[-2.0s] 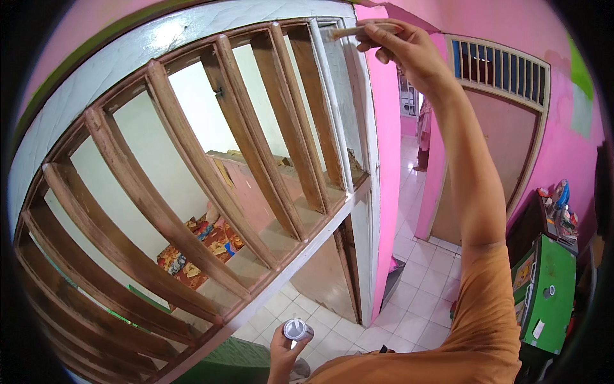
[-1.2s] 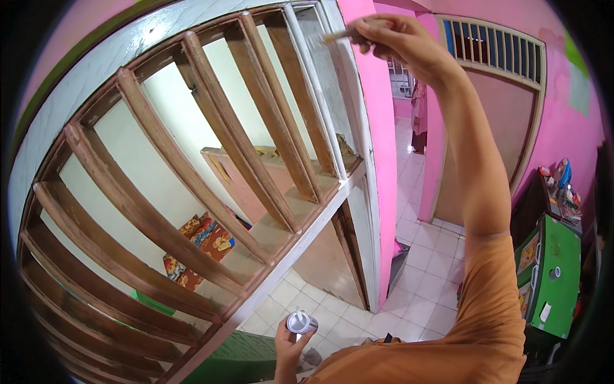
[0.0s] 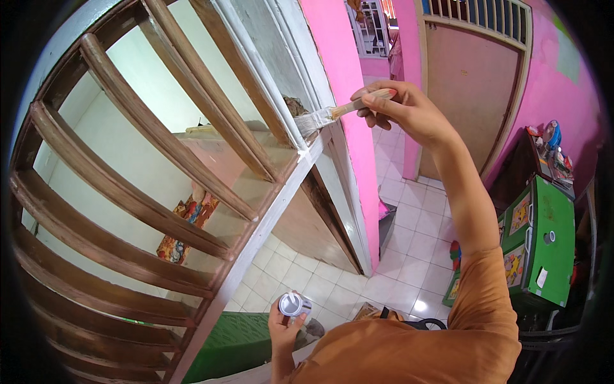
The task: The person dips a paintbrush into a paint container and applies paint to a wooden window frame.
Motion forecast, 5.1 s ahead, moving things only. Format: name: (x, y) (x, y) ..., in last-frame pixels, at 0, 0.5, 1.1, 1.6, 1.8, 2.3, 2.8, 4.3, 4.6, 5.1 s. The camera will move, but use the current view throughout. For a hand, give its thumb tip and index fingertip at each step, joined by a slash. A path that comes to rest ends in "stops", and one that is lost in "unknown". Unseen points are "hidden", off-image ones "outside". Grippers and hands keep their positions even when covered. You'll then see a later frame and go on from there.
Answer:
wooden-handled paintbrush: (343, 109) (381, 169) (351, 264) (327, 278) (327, 276) (353, 257) (359, 239) (358, 141) stops
small paint can: (292, 305) (295, 302) (318, 278) (318, 280) (319, 280) (324, 273) (324, 262) (308, 291) stops
left hand: (306, 314)/(289, 295) (307, 312)/(290, 292) (330, 291)/(310, 265) (330, 294)/(313, 267) (331, 293)/(314, 266) (335, 287)/(314, 259) (337, 276)/(315, 247) (321, 304)/(302, 280) stops
right hand: (363, 98)/(356, 106) (413, 172)/(403, 165) (375, 251)/(375, 250) (335, 278)/(334, 272) (337, 274)/(336, 268) (374, 239)/(373, 245) (394, 217)/(387, 230) (374, 148)/(378, 146) (375, 148)/(378, 145) (370, 152)/(377, 146)

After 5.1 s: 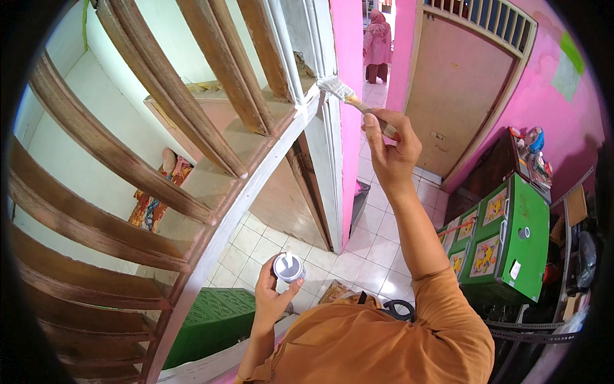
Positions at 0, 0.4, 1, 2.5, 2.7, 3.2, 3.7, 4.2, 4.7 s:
wooden-handled paintbrush: (357, 104) (366, 100) (352, 125) (328, 148) (338, 136) (311, 107) (298, 80) (287, 62) (273, 25)
small paint can: (289, 268) (289, 269) (287, 270) (282, 275) stops
left hand: (303, 281)/(283, 256) (303, 282)/(283, 256) (300, 282)/(282, 259) (295, 287)/(277, 264) stops
right hand: (370, 118)/(378, 113) (366, 120)/(378, 114) (369, 136)/(372, 134) (346, 164)/(355, 159) (360, 149)/(369, 143) (329, 126)/(330, 117) (324, 105)/(320, 97) (313, 93)/(311, 76) (295, 56)/(299, 43)

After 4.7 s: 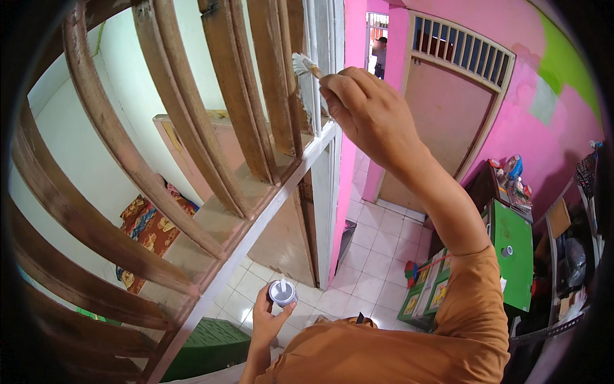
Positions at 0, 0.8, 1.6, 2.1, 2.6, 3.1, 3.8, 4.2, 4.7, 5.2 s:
wooden-handled paintbrush: (318, 74) (310, 67) (309, 59) (318, 51) (320, 53) (330, 39) outside outside (313, 23) (321, 42)
right hand: (329, 98)/(335, 90) (328, 100)/(331, 89) (320, 80)/(329, 71) (330, 59)/(337, 52) (330, 59)/(336, 53) (343, 47)/(344, 39) outside outside (343, 24)/(324, 11) (343, 67)/(334, 50)

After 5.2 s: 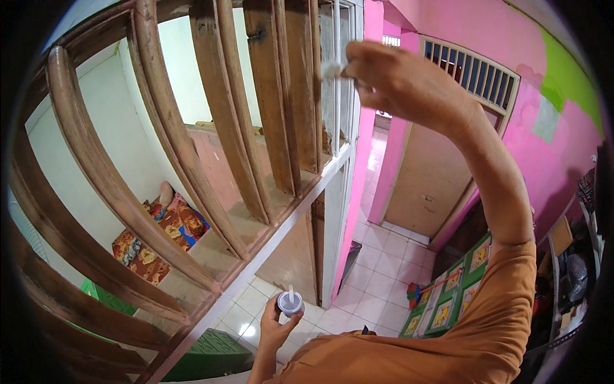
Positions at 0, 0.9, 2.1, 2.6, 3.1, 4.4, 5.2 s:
wooden-handled paintbrush: (343, 72) (376, 112) (345, 249) (335, 260) (331, 267) (347, 259) (350, 272)
small paint can: (290, 303) (292, 300) (317, 283) (329, 294) (330, 297) (331, 295) (323, 291)
left hand: (302, 314)/(285, 294) (305, 312)/(288, 291) (325, 297)/(311, 270) (336, 307)/(326, 281) (338, 310)/(328, 284) (338, 308)/(326, 282) (331, 303)/(320, 277)
right hand: (362, 95)/(354, 79) (402, 130)/(390, 116) (366, 243)/(363, 240) (338, 276)/(346, 273) (338, 279)/(343, 281) (356, 272)/(355, 265) (376, 266)/(368, 260)

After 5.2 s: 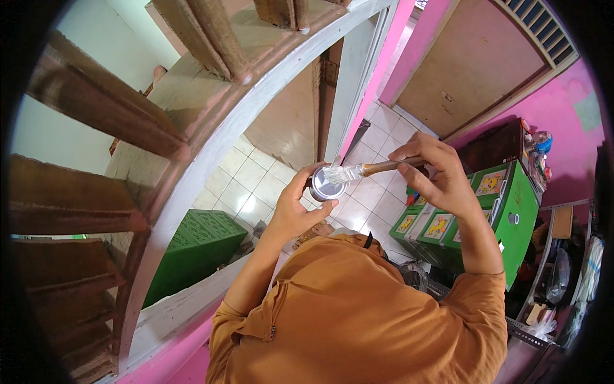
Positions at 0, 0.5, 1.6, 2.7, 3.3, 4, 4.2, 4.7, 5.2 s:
wooden-handled paintbrush: (369, 169) (357, 177) (373, 164) (379, 162) (382, 160) (398, 142) (404, 139) (472, 2) hidden
small paint can: (327, 184) (329, 186) (328, 180) hidden hidden (346, 145) (348, 145) (326, 158) (306, 175)
right hand: (407, 169)/(398, 157) (386, 172)/(375, 166) (400, 158)/(391, 155) (404, 164)/(394, 165) (408, 158)/(398, 167) (427, 141)/(422, 158) (433, 137)/(427, 153) (514, 27)/(496, 32) unknown

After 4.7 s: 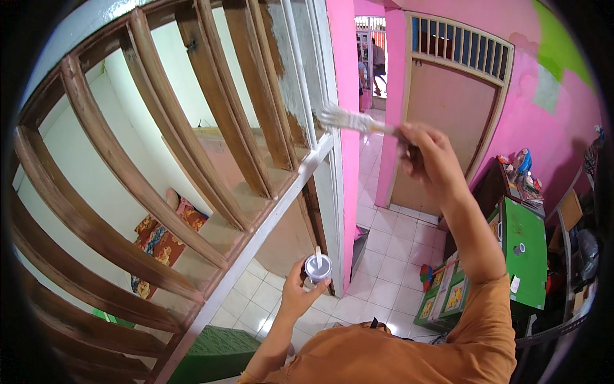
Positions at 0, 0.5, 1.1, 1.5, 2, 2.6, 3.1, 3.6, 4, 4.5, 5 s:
wooden-handled paintbrush: (372, 126) (318, 8) (294, 5) outside (287, 10) outside (286, 19) (285, 53) (279, 39) (294, 73) (295, 44)
small paint can: (318, 268) (306, 283) (305, 286) (303, 288) (303, 287) (301, 290) (298, 291) stops
left hand: (330, 282)/(315, 258) (319, 295)/(305, 273) (319, 298)/(303, 277) (317, 299)/(301, 278) (315, 300)/(299, 277) (315, 303)/(298, 280) (310, 303)/(293, 281) stops
right hand: (405, 124)/(396, 137) (341, 17)/(345, 9) (314, 26)/(312, 11) (310, 22)/(315, 12) (304, 32)/(310, 20) (300, 16)/(304, 6) (312, 37)/(312, 31) (310, 64)/(311, 63) (307, 53)/(307, 54) (322, 80)/(312, 71) (320, 66)/(320, 61)

